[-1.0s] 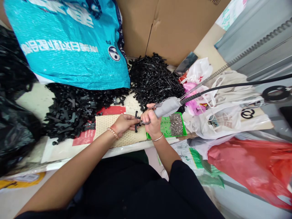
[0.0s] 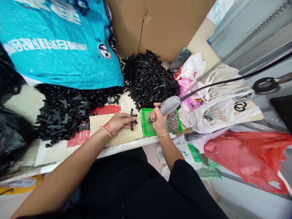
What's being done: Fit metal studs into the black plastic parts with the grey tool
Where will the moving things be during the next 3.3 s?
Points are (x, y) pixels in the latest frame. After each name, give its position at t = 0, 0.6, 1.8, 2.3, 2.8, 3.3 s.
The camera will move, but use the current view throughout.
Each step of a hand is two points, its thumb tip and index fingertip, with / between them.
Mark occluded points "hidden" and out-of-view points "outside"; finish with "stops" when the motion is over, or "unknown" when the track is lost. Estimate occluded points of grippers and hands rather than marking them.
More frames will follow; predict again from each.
right hand: (156, 107)/(156, 105) (150, 108)/(150, 106) (155, 99)/(151, 95) (146, 98)/(145, 97) (145, 100)/(145, 99) (144, 102)/(144, 100)

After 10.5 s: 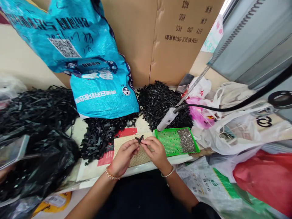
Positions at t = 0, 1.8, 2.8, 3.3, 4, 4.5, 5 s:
left hand: (141, 144)/(140, 143) (116, 153)/(122, 156) (109, 153)/(116, 153) (110, 152)/(117, 155) (92, 156)/(103, 161) (96, 163)/(104, 165) (94, 164)/(103, 165)
right hand: (144, 146)/(141, 143) (130, 122)/(129, 120) (122, 145)/(125, 142) (125, 143)/(127, 139) (109, 150)/(112, 143) (109, 152)/(114, 148) (109, 150)/(113, 146)

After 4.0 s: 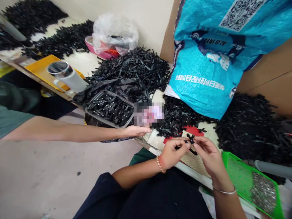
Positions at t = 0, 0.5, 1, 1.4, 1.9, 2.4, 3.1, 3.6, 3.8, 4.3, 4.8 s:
left hand: (192, 145)/(191, 152) (192, 154)/(193, 158) (194, 155)/(192, 157) (209, 166)/(204, 166) (217, 165)/(211, 165) (216, 167)/(210, 166) (215, 172)/(210, 174) (218, 174)/(212, 175) (218, 173)/(210, 174) (217, 171)/(208, 171) (215, 168)/(209, 169)
right hand: (194, 145)/(195, 139) (193, 147)/(189, 142) (199, 147)/(196, 142) (207, 156)/(204, 148) (213, 156)/(213, 153) (211, 158)/(205, 153) (212, 157)/(209, 148) (214, 160)/(210, 151) (215, 160)/(211, 152) (213, 160)/(210, 152) (210, 158)/(207, 150)

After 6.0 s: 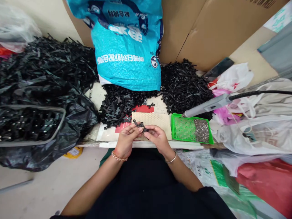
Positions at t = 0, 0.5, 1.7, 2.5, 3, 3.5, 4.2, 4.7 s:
left hand: (144, 129)/(141, 124) (155, 125)/(150, 126) (171, 122)/(165, 122) stops
right hand: (145, 134)/(146, 128) (187, 128)/(206, 118) (185, 113)/(183, 112) (194, 112)/(195, 107) (185, 104)/(185, 101) (184, 104)/(183, 100) (178, 106)/(177, 105) (183, 107)/(182, 103)

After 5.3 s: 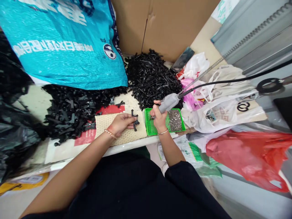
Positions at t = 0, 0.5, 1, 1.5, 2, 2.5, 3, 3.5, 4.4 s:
right hand: (154, 105)/(155, 103) (152, 105)/(153, 103) (158, 104)/(159, 101) (145, 106)/(146, 103) (145, 106)/(146, 104) (141, 109)/(142, 107) (138, 114)/(138, 107) (154, 103)/(155, 100) (152, 104)/(153, 101)

